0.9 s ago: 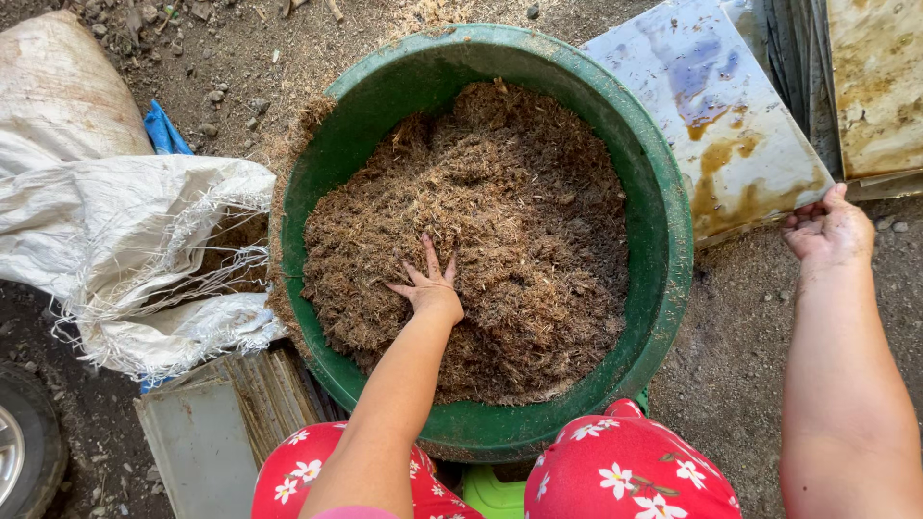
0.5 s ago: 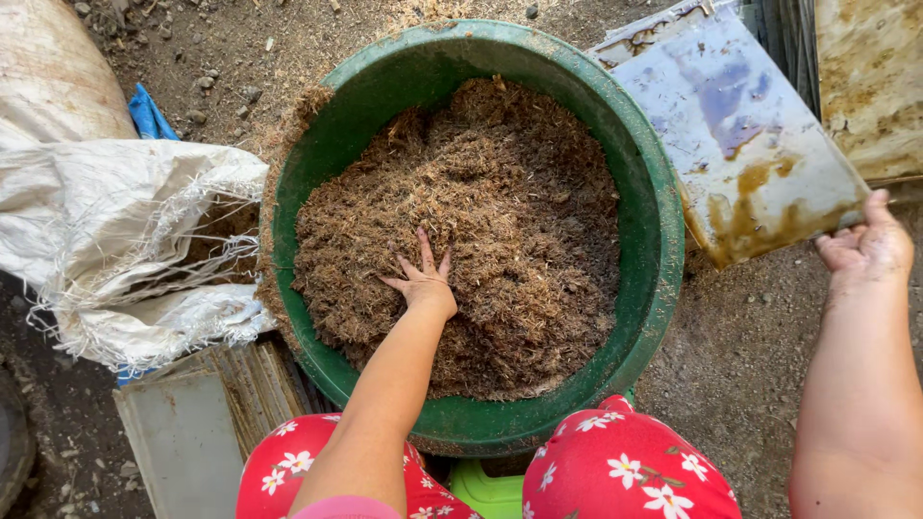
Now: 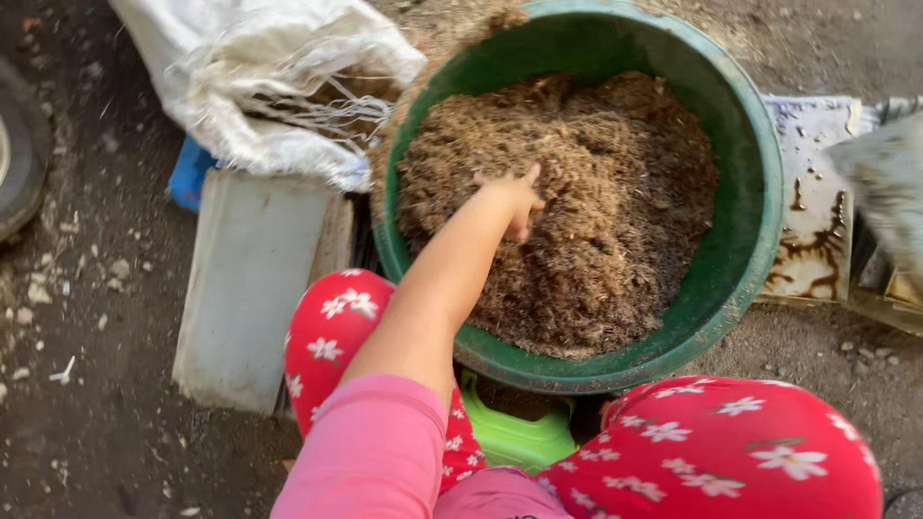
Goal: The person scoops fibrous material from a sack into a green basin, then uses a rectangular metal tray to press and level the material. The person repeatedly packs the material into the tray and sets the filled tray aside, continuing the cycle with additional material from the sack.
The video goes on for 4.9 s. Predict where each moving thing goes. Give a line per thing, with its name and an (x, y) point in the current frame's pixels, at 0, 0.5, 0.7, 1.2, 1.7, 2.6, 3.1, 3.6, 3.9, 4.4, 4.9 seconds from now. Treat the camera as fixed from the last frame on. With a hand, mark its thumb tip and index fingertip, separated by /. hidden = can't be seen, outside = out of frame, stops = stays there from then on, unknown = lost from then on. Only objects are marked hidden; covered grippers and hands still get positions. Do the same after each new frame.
stained rectangular metal tray: (811, 182) (812, 90) (637, 133) (567, 187) (544, 191) (561, 191) (563, 201) (566, 201) (569, 208) (578, 199) (593, 200)
clump of brown fiber: hidden hidden hidden hidden hidden (480, 215) (634, 212) (496, 218) (588, 150) (493, 189) (505, 169)
left hand: (513, 238)/(543, 206) (474, 140)/(476, 71) (442, 151)/(442, 94) (449, 212)/(435, 182) (459, 243)/(445, 212) (462, 250)/(459, 229) (486, 261)/(468, 231) (474, 266)/(465, 234) (472, 277)/(468, 248) (475, 267)/(470, 234) (479, 268)/(475, 239)

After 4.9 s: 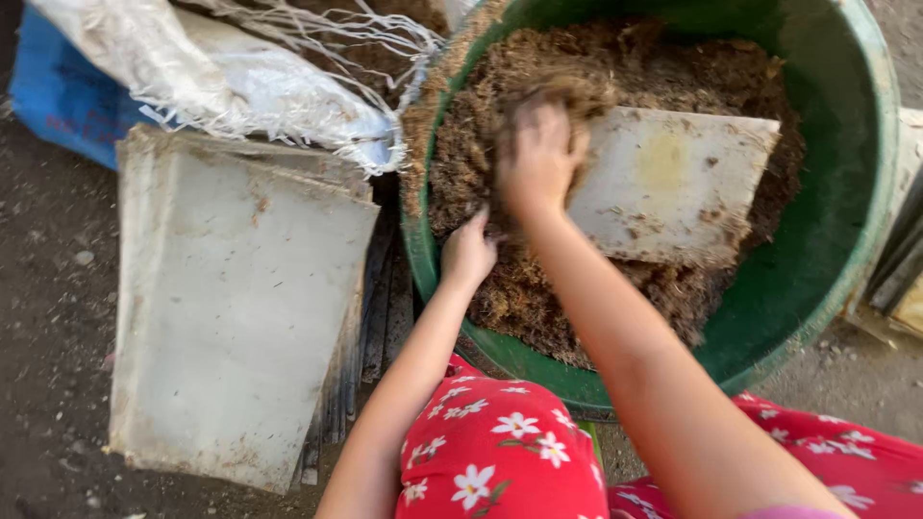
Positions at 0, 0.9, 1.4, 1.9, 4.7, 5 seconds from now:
stained rectangular metal tray: (642, 182) (612, 179) (616, 175) (612, 177) (566, 262) (612, 238)
clump of brown fiber: (545, 127) (564, 245) (636, 285) (586, 261) hidden hidden
left hand: (489, 241)/(485, 203) (472, 234)/(469, 203) (484, 227)/(475, 191) (505, 231)/(496, 214) (471, 259)/(475, 224) (475, 251)/(466, 215)
right hand: (504, 140)/(523, 111) (546, 221)/(594, 202) (599, 285)/(673, 277) (565, 276)/(603, 242) unknown

